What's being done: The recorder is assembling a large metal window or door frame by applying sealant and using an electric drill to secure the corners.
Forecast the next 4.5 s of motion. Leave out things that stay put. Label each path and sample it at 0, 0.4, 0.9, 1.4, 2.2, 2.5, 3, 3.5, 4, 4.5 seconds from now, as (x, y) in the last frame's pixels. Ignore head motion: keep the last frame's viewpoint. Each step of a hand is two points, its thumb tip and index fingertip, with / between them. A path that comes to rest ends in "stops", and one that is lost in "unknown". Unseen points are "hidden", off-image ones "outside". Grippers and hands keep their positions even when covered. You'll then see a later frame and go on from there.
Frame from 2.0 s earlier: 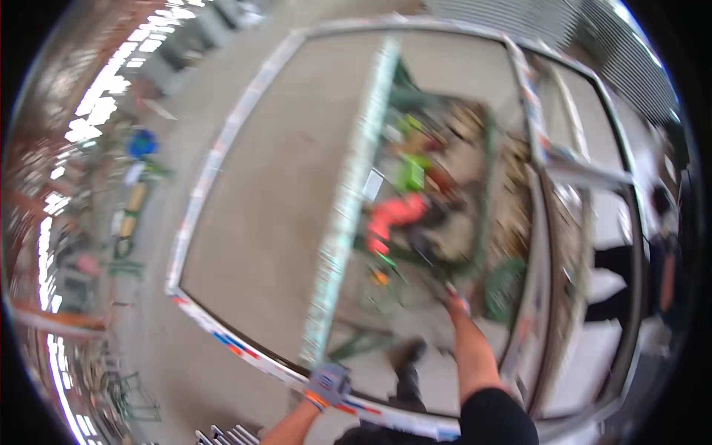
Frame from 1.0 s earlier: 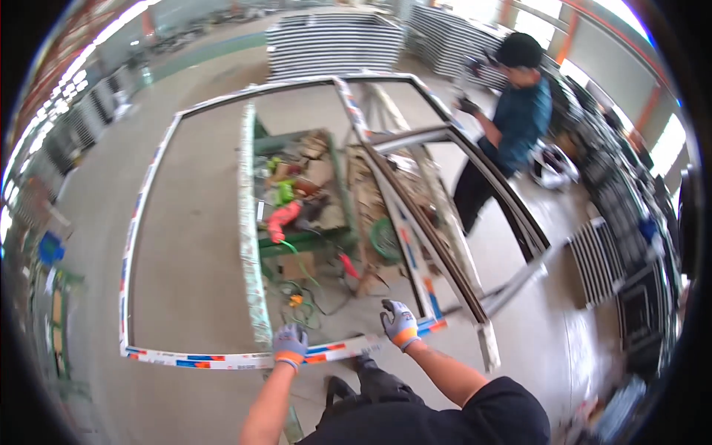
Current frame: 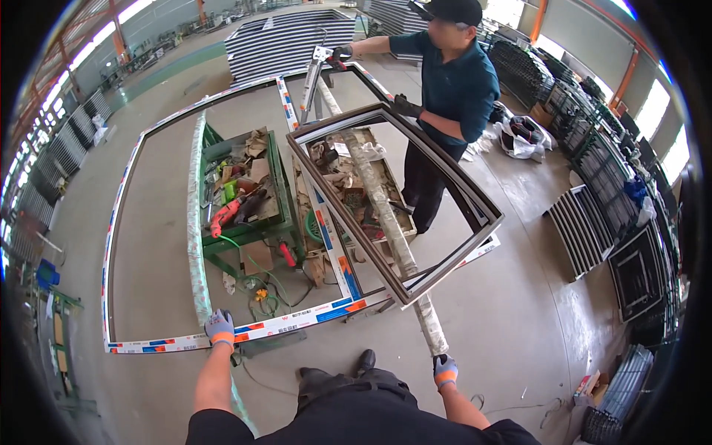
right hand: (436, 358)/(437, 360) (448, 337)/(448, 342) (448, 320)/(446, 328) (449, 323)/(446, 328) stops

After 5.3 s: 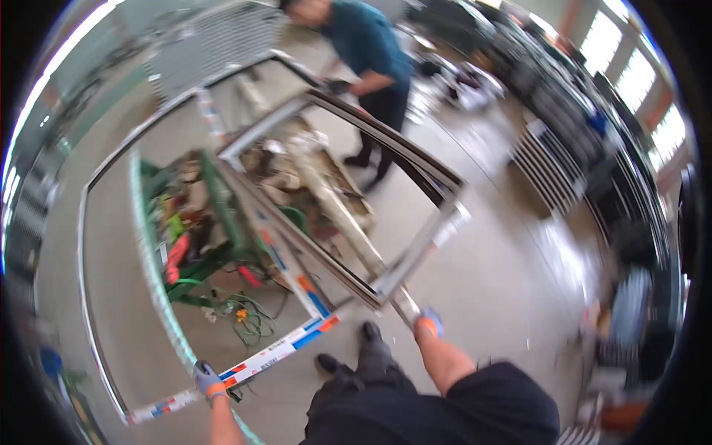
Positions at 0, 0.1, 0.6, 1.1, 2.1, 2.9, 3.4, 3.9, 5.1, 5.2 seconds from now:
small rectangular metal window frame: (343, 191) (343, 191) (343, 191) (347, 189) (342, 98) (357, 172) (346, 190) (336, 192) (346, 200) (343, 204)
left hand: (208, 365)/(201, 364) (205, 363)/(198, 361) (407, 300)/(390, 272) (404, 278)/(402, 270) (426, 239)/(412, 211) (457, 252)/(443, 233) (374, 277)/(364, 269) (364, 279)/(355, 275) (350, 271)/(339, 274) (349, 271)/(338, 274)
right hand: (422, 316)/(423, 316) (422, 310)/(422, 315) (425, 291)/(423, 293) (430, 256)/(425, 261) (435, 228)/(394, 215) (388, 284)/(382, 276) (381, 286)/(385, 278) (373, 267)/(382, 263) (406, 227)/(411, 231) (404, 227)/(409, 229)

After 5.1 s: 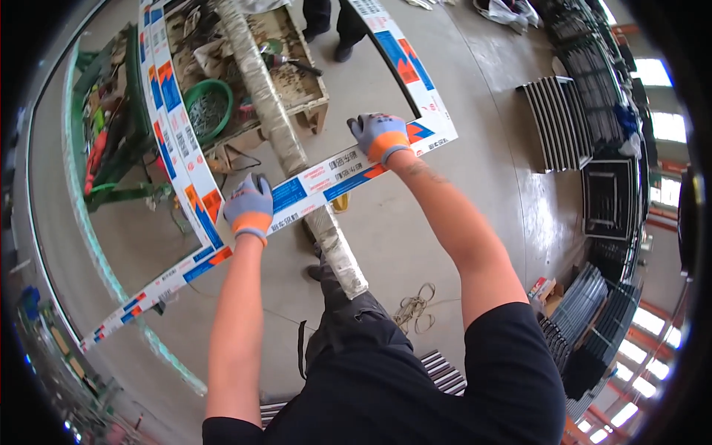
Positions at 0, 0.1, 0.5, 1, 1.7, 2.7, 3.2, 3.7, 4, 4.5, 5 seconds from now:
small rectangular metal window frame: (284, 72) (279, 78) (286, 85) (276, 87) (261, 70) (252, 72) (275, 55) (268, 72) (270, 78) stops
green cordless drill: hidden hidden hidden hidden (245, 107) (258, 104) (299, 75) (358, 71) (362, 112) (347, 101) (352, 99)
left hand: (260, 178)/(248, 179) (258, 177)/(247, 178) (254, 182)/(245, 187) (263, 177)/(255, 182) (269, 181)/(255, 181) (274, 201)/(266, 203) (267, 204)/(257, 201) (263, 211)/(252, 207) (265, 197)/(255, 194) (219, 127)/(211, 130) (213, 124)/(208, 127)
right hand: (354, 124)/(362, 130) (351, 123)/(361, 126) (352, 110)/(356, 102) (349, 133)/(358, 130) (346, 132)/(356, 135) (269, 87)/(261, 95) (303, 112)/(304, 105) (356, 134)/(343, 114) (368, 159)/(359, 141) (368, 153)/(366, 140) (369, 155)/(367, 142)

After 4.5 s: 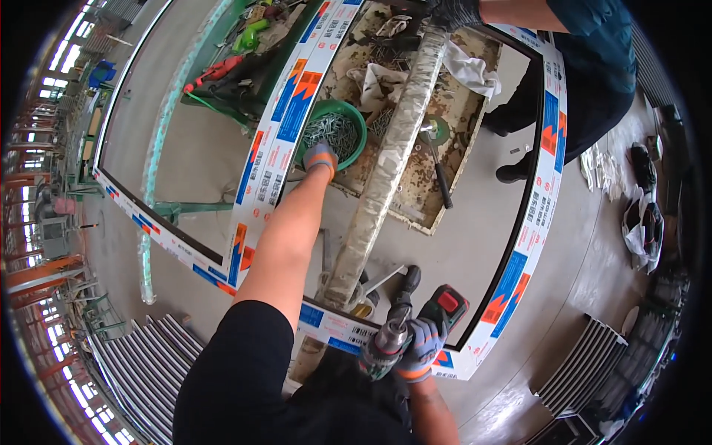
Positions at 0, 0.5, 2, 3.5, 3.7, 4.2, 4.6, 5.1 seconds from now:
green cordless drill: (403, 336) (411, 332) (468, 417) (403, 438) (392, 434) (382, 439) outside outside
metal screw: hidden hidden (320, 270) (327, 354) (318, 387) (305, 396) (309, 417) (305, 415)
left hand: (333, 154)/(326, 149) (331, 146)/(326, 143) (339, 285)/(330, 268) (316, 341)/(319, 334) (309, 383)/(315, 376) (298, 396)/(305, 392) (309, 418)/(316, 414) (326, 424)/(330, 419)
right hand: (397, 336)/(406, 328) (396, 336)/(405, 329) (447, 362)/(446, 357) (392, 419)/(392, 403) (386, 427)/(382, 405) (377, 434)/(373, 411) (389, 443)/(380, 423) (397, 444)/(393, 433)

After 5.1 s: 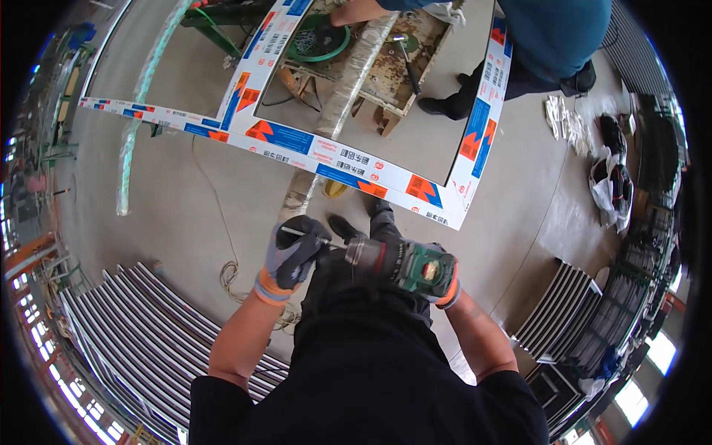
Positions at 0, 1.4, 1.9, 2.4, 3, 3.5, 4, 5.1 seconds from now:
small rectangular metal window frame: (373, 78) (384, 106) (381, 108) (379, 112) (380, 111) (380, 111) (381, 106) (378, 112)
green cordless drill: (409, 266) (400, 106) (390, 109) (402, 114) (401, 111) (400, 117) (400, 124) (391, 124)
metal screw: (293, 231) (353, 160) (355, 158) (366, 170) (366, 169) (366, 171) (369, 177) hidden
left hand: (317, 242)/(321, 240) (308, 152)/(301, 145) (309, 151)/(300, 148) (313, 147)/(302, 145) (315, 147)/(304, 146) (315, 145)/(304, 145) (316, 160)/(310, 147) (319, 159)/(312, 148)
right hand: (401, 287)/(395, 261) (411, 117)/(389, 107) (403, 115)/(383, 112) (418, 122)/(392, 119) (415, 122)/(393, 119) (410, 127)/(392, 126) (414, 129)/(395, 131) (399, 130)/(382, 133)

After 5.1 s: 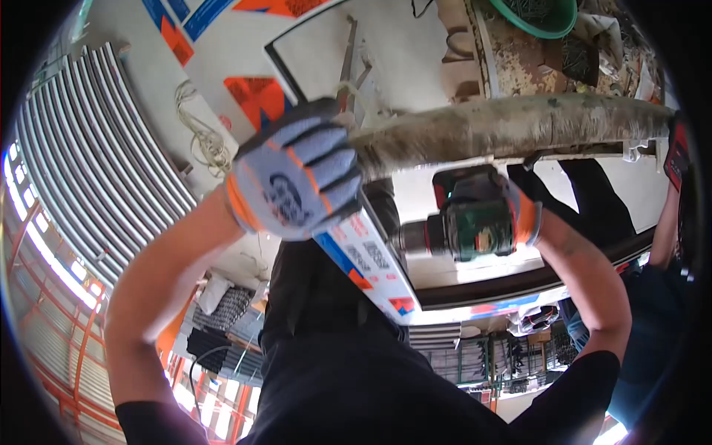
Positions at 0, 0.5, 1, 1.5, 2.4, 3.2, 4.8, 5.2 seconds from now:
small rectangular metal window frame: (478, 128) (496, 137) (521, 151) (523, 164) (566, 118) stops
green cordless drill: (467, 226) (464, 215) (509, 197) (498, 300) (404, 275) (404, 273) (395, 264) (410, 280)
left hand: (337, 207)/(343, 177) (347, 199)/(346, 170) (369, 185)/(354, 166) (395, 174)/(387, 153) (518, 8)/(515, 1) (559, 44)/(570, 36) (549, 55)/(557, 54) (575, 47)/(576, 37)
right hand: (463, 244)/(448, 223) (454, 207)/(432, 171) (504, 205)/(503, 185) (478, 297)/(487, 289) (379, 268)/(409, 263) (382, 256)/(420, 257) (393, 264)/(408, 260) (398, 262)/(421, 265)

